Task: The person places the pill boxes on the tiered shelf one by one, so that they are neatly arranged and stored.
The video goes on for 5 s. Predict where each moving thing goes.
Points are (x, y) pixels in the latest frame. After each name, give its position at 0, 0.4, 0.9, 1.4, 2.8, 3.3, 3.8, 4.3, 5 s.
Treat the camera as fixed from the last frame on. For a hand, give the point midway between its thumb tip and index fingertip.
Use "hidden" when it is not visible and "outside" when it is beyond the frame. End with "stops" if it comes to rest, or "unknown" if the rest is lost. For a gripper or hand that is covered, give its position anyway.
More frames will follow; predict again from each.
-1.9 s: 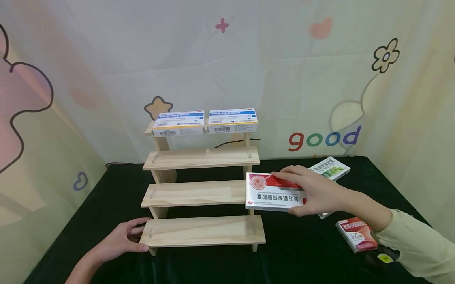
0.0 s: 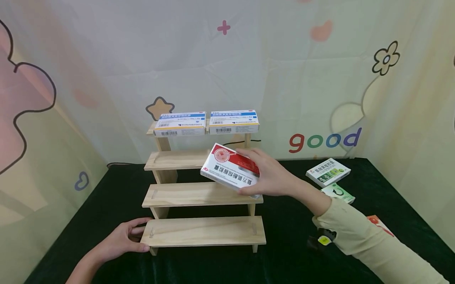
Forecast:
white and red medicine box: (232, 169) (230, 170) (226, 172) (225, 171) (221, 166) (217, 170) (210, 169) (206, 169) (196, 165)
right hand: (239, 169) (236, 168) (232, 168) (230, 168) (232, 154) (229, 154) (226, 158) (224, 162) (214, 166)

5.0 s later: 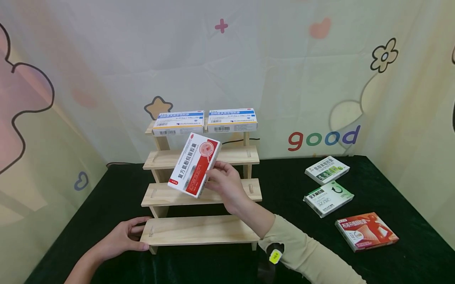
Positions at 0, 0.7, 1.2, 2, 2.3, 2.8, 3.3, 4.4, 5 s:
white and red medicine box: (195, 164) (186, 160) (183, 162) (180, 159) (176, 158) stops
right hand: (213, 165) (199, 166) (191, 165) (185, 163) (181, 163) (180, 163) (179, 164) (189, 172) (217, 177)

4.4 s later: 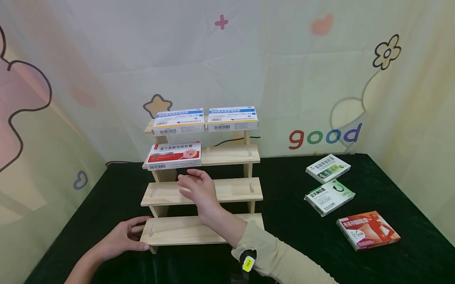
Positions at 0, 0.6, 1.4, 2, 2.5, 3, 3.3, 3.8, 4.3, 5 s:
red-orange medicine box: (368, 230) (368, 230) (368, 230) (368, 230) (368, 230) (368, 230) (369, 228) (363, 228) (363, 229) (353, 217)
right hand: (189, 171) (217, 177) (264, 183) (306, 192) (331, 202) (347, 211) (353, 215) (356, 222) (357, 221) (348, 210)

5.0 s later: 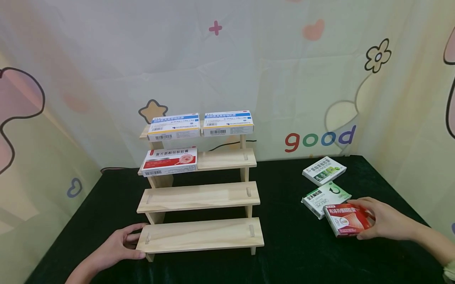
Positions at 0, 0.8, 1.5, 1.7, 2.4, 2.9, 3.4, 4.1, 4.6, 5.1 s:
red-orange medicine box: (349, 219) (324, 196) (305, 180) (296, 173) (269, 158) (250, 156) (240, 156) (230, 156) stops
right hand: (345, 211) (322, 190) (304, 175) (297, 169) (271, 157) (255, 155) (245, 155) (234, 154) stops

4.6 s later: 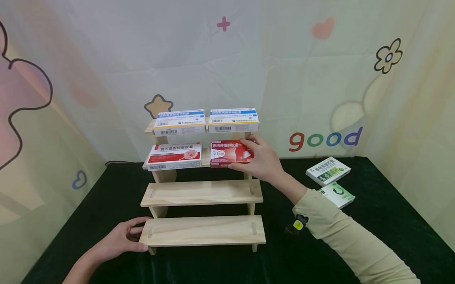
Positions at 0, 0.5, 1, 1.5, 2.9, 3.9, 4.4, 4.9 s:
right hand: (236, 152) (236, 153) (235, 153) (237, 151) (286, 154) (314, 172) (319, 179) (323, 187)

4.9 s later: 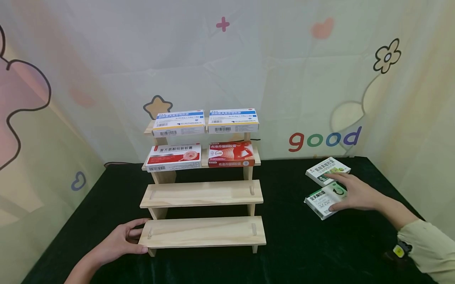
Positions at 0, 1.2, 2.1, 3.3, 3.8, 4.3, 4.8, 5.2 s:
white and green medicine box with curved mark: (328, 200) (327, 200) (325, 205) (325, 208) (324, 207) (318, 202) (313, 192) (305, 186)
right hand: (322, 187) (320, 194) (322, 199) (325, 202) (324, 201) (320, 196) (314, 188) (306, 183)

